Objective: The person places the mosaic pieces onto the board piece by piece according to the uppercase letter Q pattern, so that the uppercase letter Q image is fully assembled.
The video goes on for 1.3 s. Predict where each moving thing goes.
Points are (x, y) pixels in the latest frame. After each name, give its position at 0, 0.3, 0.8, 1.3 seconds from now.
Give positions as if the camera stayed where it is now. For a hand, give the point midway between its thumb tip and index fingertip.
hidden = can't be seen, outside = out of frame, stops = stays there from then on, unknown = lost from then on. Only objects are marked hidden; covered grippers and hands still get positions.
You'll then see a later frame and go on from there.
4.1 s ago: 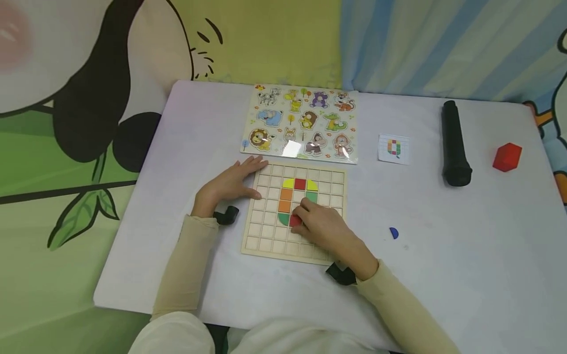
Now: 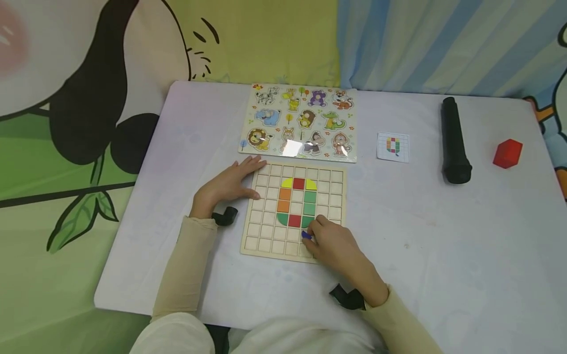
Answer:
right hand: (306, 241) (305, 240) (339, 205) (413, 157)

